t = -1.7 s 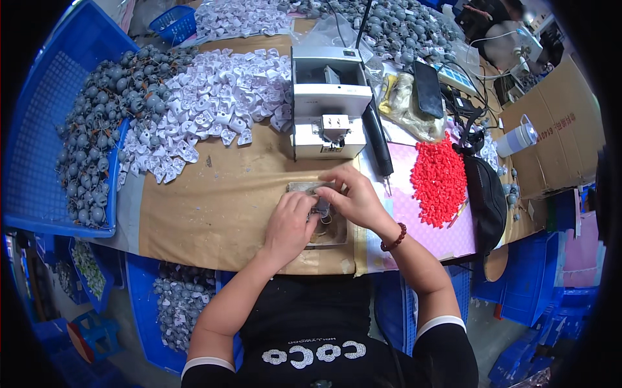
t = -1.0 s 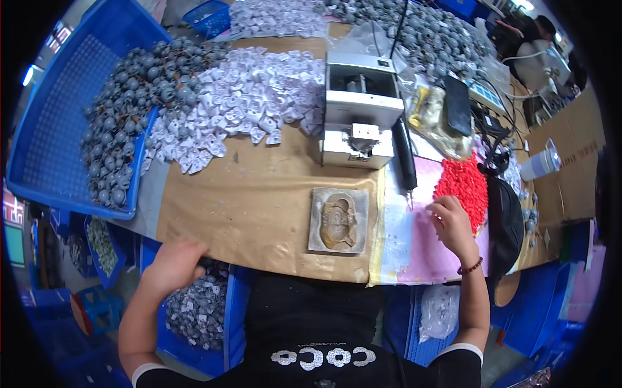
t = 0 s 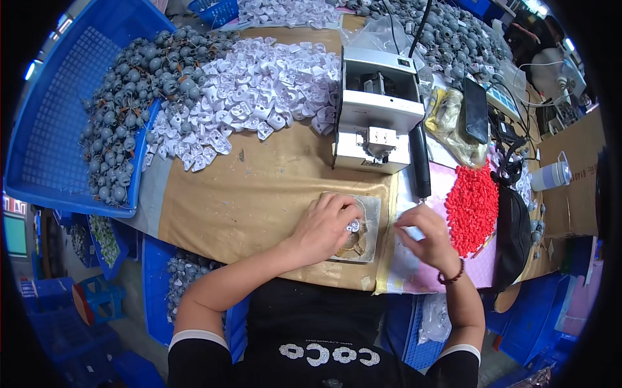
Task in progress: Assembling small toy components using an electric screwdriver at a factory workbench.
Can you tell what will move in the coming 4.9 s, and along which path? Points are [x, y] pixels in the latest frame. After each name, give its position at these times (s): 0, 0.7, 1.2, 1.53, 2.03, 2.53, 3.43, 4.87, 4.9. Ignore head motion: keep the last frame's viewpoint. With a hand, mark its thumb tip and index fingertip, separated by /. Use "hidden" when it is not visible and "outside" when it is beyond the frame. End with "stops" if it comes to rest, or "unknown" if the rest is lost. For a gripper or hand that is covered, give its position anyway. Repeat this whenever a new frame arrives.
tiny red plastic piece: [396, 226] [368, 225] [348, 224] [348, 224] [348, 224] hidden hidden hidden hidden
grey ball-shaped toy component: hidden hidden [200, 79] [306, 226] [325, 250] [344, 242] [376, 227] [355, 212] [355, 212]
left hand: [347, 235]/[356, 218] [177, 92]/[181, 77] [198, 61]/[201, 65] [320, 190]/[334, 199] [333, 258]/[335, 236] [331, 244]/[341, 221] [336, 245]/[344, 225] [337, 239]/[341, 228] [337, 237]/[341, 225]
right hand: [398, 232]/[401, 227] [356, 236]/[352, 227] [384, 217]/[382, 210] [372, 226]/[373, 195] [360, 243]/[354, 231] [358, 242]/[351, 227] [369, 238]/[362, 219] [353, 221]/[364, 201] [352, 222]/[363, 200]

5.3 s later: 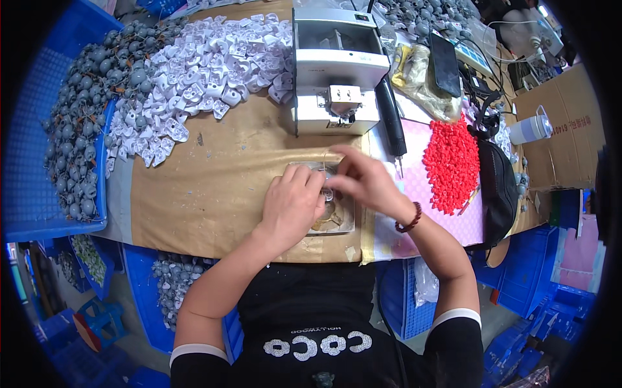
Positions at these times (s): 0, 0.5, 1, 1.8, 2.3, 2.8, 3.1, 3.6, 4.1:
black electric screwdriver: [391, 117] [397, 110] [395, 31] [400, 120] [388, 154] [404, 113] [412, 99] [390, 112] [390, 112]
left hand: [318, 199]/[320, 180] [320, 199]/[321, 180] [322, 199]/[320, 179] [321, 198]/[321, 181] [318, 198]/[318, 183] [319, 198]/[316, 175] [321, 199]/[319, 179] [322, 202]/[320, 184] [173, 255]/[170, 238]
right hand: [335, 175]/[339, 147] [389, 103]/[407, 84] [347, 40]/[367, 7] [321, 166]/[335, 143] [320, 179]/[336, 129] [340, 149]/[356, 100] [404, 99]/[407, 92] [334, 155]/[328, 156] [401, 160]/[401, 150]

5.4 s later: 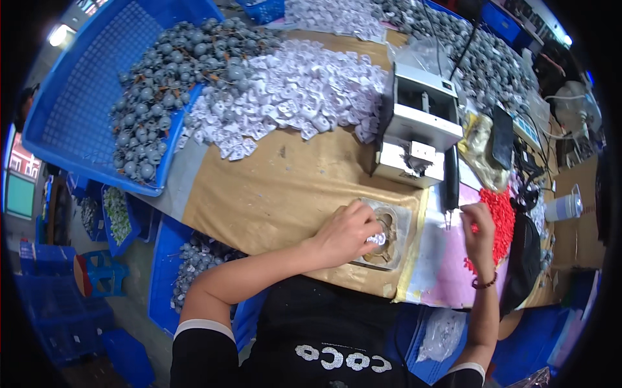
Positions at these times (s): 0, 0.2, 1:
tiny red plastic piece: [461, 209] [394, 231] [382, 231]
left hand: [371, 245]/[374, 232] [377, 239]/[381, 224] [208, 81]/[212, 73]
right hand: [461, 221]/[461, 213] [402, 235]/[404, 228] [388, 244]/[388, 226]

